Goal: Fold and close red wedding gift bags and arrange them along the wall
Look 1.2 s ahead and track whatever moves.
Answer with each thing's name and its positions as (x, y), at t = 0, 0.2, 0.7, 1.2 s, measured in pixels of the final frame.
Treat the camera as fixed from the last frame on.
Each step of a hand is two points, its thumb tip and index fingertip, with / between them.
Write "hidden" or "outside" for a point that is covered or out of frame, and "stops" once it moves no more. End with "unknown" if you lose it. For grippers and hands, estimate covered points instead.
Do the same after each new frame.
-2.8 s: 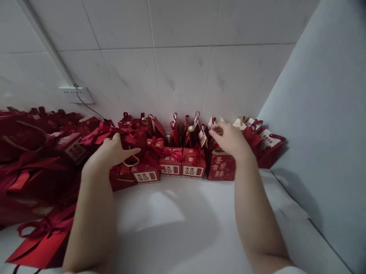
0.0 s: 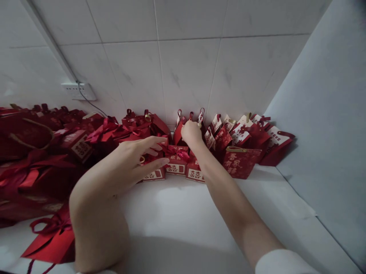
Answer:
left hand: (169, 161)/(169, 140) (170, 158)/(168, 140) (160, 155)/(156, 139) (154, 157)/(154, 140)
right hand: (185, 126)/(186, 128) (184, 121)/(188, 125) (174, 118)/(172, 115) (161, 127)/(163, 123)

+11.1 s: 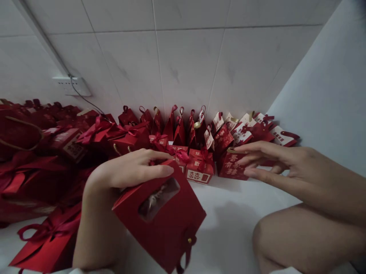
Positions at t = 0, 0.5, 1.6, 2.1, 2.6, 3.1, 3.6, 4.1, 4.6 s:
red gift bag with clear window and gold stud: (161, 213) (167, 209) (205, 188) (187, 201) (200, 188) (202, 195) (211, 203) (199, 198) (200, 197)
left hand: (173, 168)/(177, 164) (172, 160)/(183, 160) (174, 145)/(185, 141) (196, 189)/(194, 179) (200, 173)/(195, 170) (197, 180)/(194, 173) (212, 208)/(218, 204) (192, 179)/(191, 176) (194, 182)/(190, 180)
right hand: (248, 171)/(234, 153) (229, 173)/(216, 154) (237, 175)/(242, 173) (207, 174)/(197, 160) (223, 174)/(214, 170) (211, 171)/(199, 169) (244, 183)/(224, 185) (205, 180)/(202, 187) (206, 178)/(208, 184)

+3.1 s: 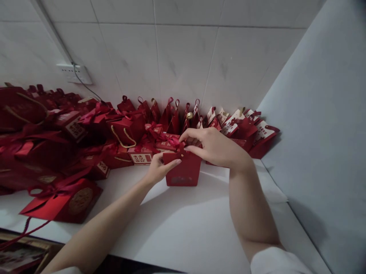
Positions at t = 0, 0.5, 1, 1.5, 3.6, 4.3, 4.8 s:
red gift bag with clear window and gold stud: (183, 169) (188, 173) (181, 172) (181, 171) (181, 162) (182, 158) (184, 155)
left hand: (182, 159)/(180, 155) (189, 179)/(194, 176) (176, 157)/(177, 156) (178, 160)/(176, 159) (170, 154)/(177, 152) (164, 152)/(181, 153) (168, 156)/(171, 146)
right hand: (190, 146)/(180, 145) (214, 156)/(199, 158) (186, 157)/(184, 163) (187, 155)/(189, 161) (192, 166)/(187, 159) (196, 187)/(197, 165) (194, 173)/(194, 160)

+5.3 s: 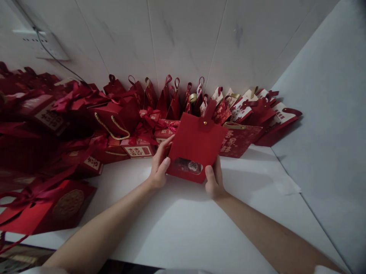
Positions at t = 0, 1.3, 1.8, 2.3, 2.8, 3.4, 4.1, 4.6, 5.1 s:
red gift bag with clear window and gold stud: (196, 148) (190, 145) (192, 144) (185, 146) (190, 142) (183, 142) (184, 143) (187, 143) (178, 140)
left hand: (169, 156)/(172, 136) (168, 149)/(174, 135) (173, 151)/(173, 135) unknown
right hand: (206, 167)/(204, 151) (207, 163)/(200, 149) (211, 157)/(205, 145) (201, 178)/(214, 151) (202, 172)/(211, 146) (192, 178)/(196, 148) (198, 156)/(191, 160) (198, 156)/(190, 161) (191, 180)/(202, 153)

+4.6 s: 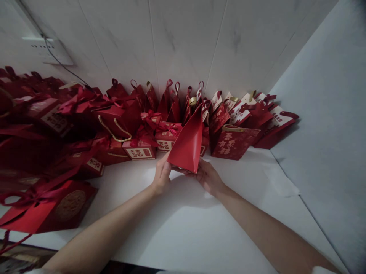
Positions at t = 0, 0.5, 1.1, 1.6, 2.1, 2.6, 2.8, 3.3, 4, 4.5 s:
red gift bag with clear window and gold stud: (188, 145) (178, 142) (185, 145) (188, 159) (201, 146) (197, 173) (196, 162) (197, 155) (193, 162) (194, 169)
left hand: (167, 163)/(180, 156) (172, 151)/(176, 148) (165, 148)/(171, 166) (154, 143)/(186, 157) (167, 178)/(176, 173) (188, 173)/(187, 154) (180, 157)/(180, 147) (162, 147)/(185, 146) (173, 157)/(185, 146) (162, 148)/(186, 142)
right hand: (198, 157)/(190, 162) (191, 181)/(202, 155) (203, 164)/(223, 148) (216, 162)/(205, 147) (209, 172)/(205, 154) (199, 182)/(200, 140) (199, 187)/(207, 133) (200, 175)/(197, 144) (195, 184)/(193, 149) (203, 190)/(197, 169)

